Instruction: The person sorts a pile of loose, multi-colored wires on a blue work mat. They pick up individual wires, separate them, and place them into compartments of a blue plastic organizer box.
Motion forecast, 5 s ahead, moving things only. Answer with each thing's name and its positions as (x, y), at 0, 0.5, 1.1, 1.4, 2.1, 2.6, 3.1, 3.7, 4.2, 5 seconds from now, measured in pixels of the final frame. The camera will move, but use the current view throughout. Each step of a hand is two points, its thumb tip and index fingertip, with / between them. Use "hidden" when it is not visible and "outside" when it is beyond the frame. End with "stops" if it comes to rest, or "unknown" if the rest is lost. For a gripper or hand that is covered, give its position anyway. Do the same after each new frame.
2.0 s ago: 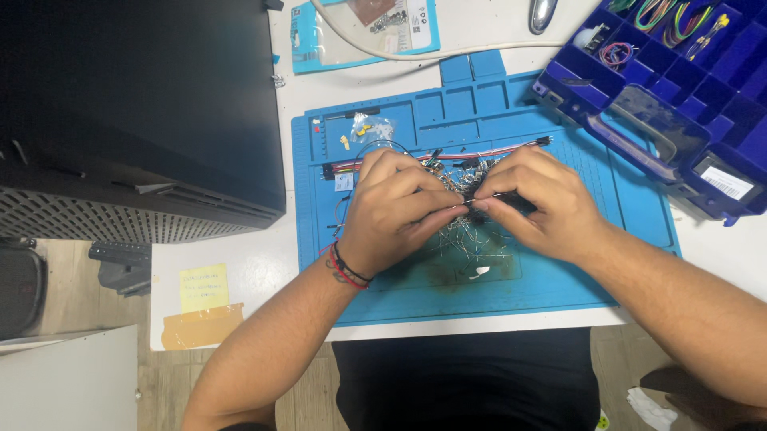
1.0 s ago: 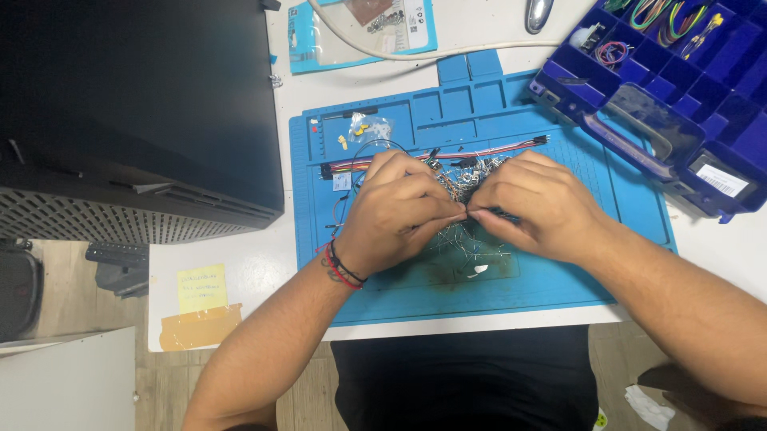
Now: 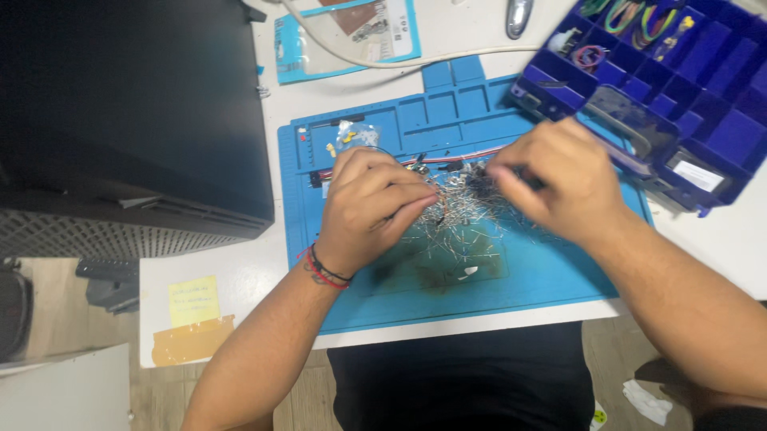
orange jumper wire: hidden hidden hidden hidden hidden hidden hidden (467, 190) (460, 212) (509, 201)
left hand: (435, 197)/(435, 193) (439, 195)/(432, 200) (436, 193)/(430, 199) (410, 182)/(423, 181) (435, 225)/(444, 218) (411, 176)/(411, 175) (401, 192)/(405, 191) (432, 238)/(439, 245) (436, 215)/(445, 217) (466, 250)/(477, 249)
right hand: (487, 168)/(492, 165) (713, 21)/(723, 14) outside (593, 91)/(592, 77) (471, 215)/(454, 181) (470, 209)/(454, 177) (467, 205)/(456, 173) (470, 224)/(444, 190) (470, 215)/(475, 175) (497, 188)/(475, 165)

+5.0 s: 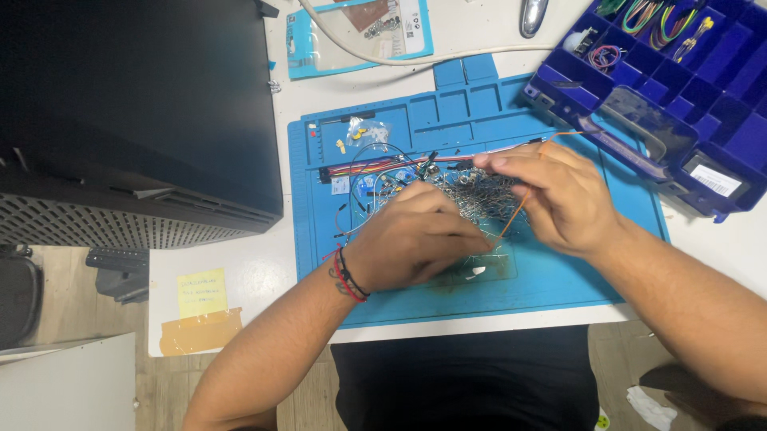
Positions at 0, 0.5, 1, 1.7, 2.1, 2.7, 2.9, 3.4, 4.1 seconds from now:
orange jumper wire: (523, 201) (494, 161) (437, 207) (496, 202) (453, 191) (470, 211) (471, 214) (471, 215) (469, 208)
left hand: (477, 249)/(488, 248) (468, 253)/(474, 247) (412, 168)/(410, 146) (480, 258)/(497, 252) (457, 208)/(464, 191) (461, 221)/(477, 217) (463, 219)/(477, 215) (463, 221)/(467, 196) (462, 210)/(468, 206)
right hand: (511, 187)/(489, 164) (481, 180)/(470, 168) (458, 241)/(457, 236) (501, 170)/(489, 169) (461, 223)/(474, 221) (481, 208)/(474, 206) (478, 211)/(473, 208) (480, 211)/(478, 209) (479, 195)/(476, 192)

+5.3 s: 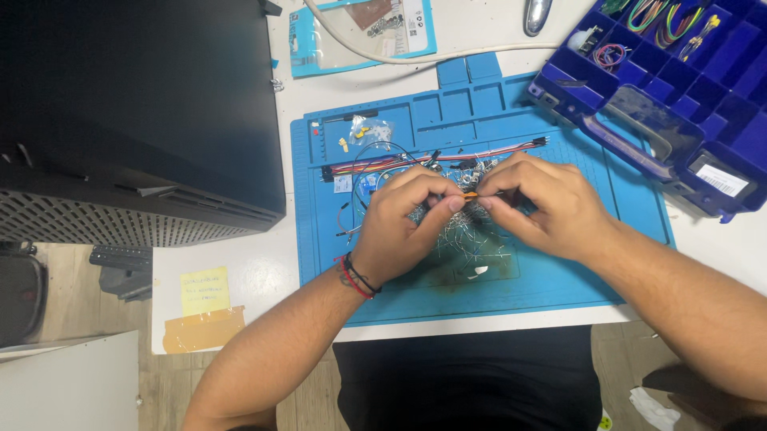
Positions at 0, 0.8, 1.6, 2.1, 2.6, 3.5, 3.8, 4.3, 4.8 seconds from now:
orange jumper wire: (470, 195) (603, 65) (609, 47) (605, 51) (615, 50) stops
left hand: (460, 199)/(461, 198) (461, 202)/(462, 186) (458, 202)/(457, 189) (430, 185)/(447, 177) (440, 215)/(468, 193) (425, 192)/(447, 178) stops
right hand: (482, 196)/(482, 194) (634, 58)/(623, 64) (620, 79)/(601, 55) (605, 69)/(600, 66) (495, 235)/(491, 210) (479, 275)/(482, 227) (472, 224)/(483, 206) (468, 225)/(475, 219) (462, 226)/(473, 222)

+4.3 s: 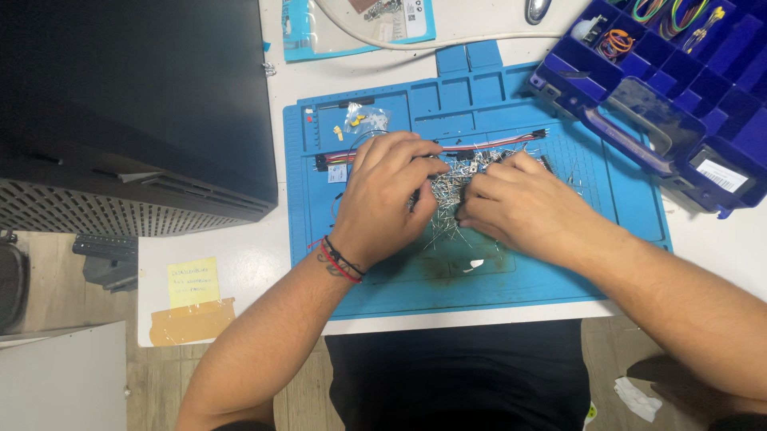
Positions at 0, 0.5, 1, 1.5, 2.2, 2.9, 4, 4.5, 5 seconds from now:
small dark electronic component: hidden hidden (462, 198) (467, 193) (456, 181) (463, 178) (461, 177) (469, 169) (490, 160)
left hand: (424, 180)/(443, 171) (423, 180)/(444, 170) (460, 207)/(462, 186) (460, 201)/(463, 190) (451, 189)/(453, 180) (454, 177)/(457, 173) (453, 183)/(457, 171) (458, 171)/(465, 167) (483, 166)/(490, 161)
right hand: (465, 217)/(472, 212) (459, 218)/(470, 214) (468, 199)/(472, 193) (471, 191)/(474, 183) (459, 177)/(459, 174) (471, 179)/(473, 175) (463, 180)/(470, 174) (472, 170)/(472, 165) (489, 170)/(487, 160)

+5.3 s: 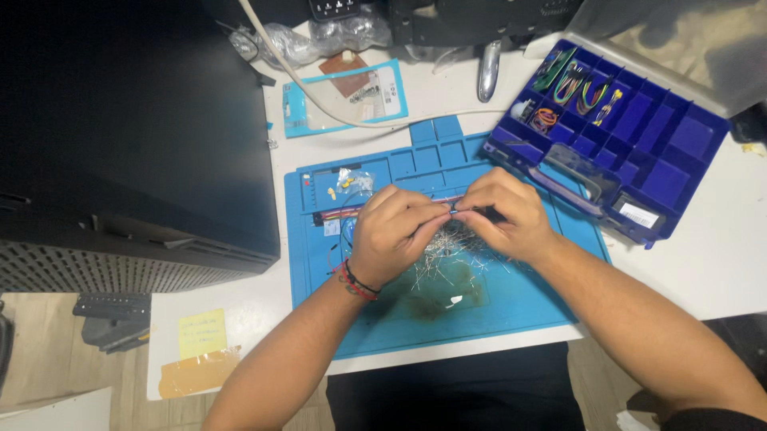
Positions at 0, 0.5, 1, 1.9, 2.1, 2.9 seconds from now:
left hand: (447, 214)/(450, 210) (437, 219)/(437, 220) (438, 217)/(436, 217) (441, 215)/(437, 217) (446, 221)/(437, 220) (447, 244)/(444, 228)
right hand: (457, 212)/(457, 207) (454, 214)/(457, 216) (674, 95)/(682, 93) (695, 90)/(716, 80) (617, 113)/(623, 94) (461, 227)/(465, 221)

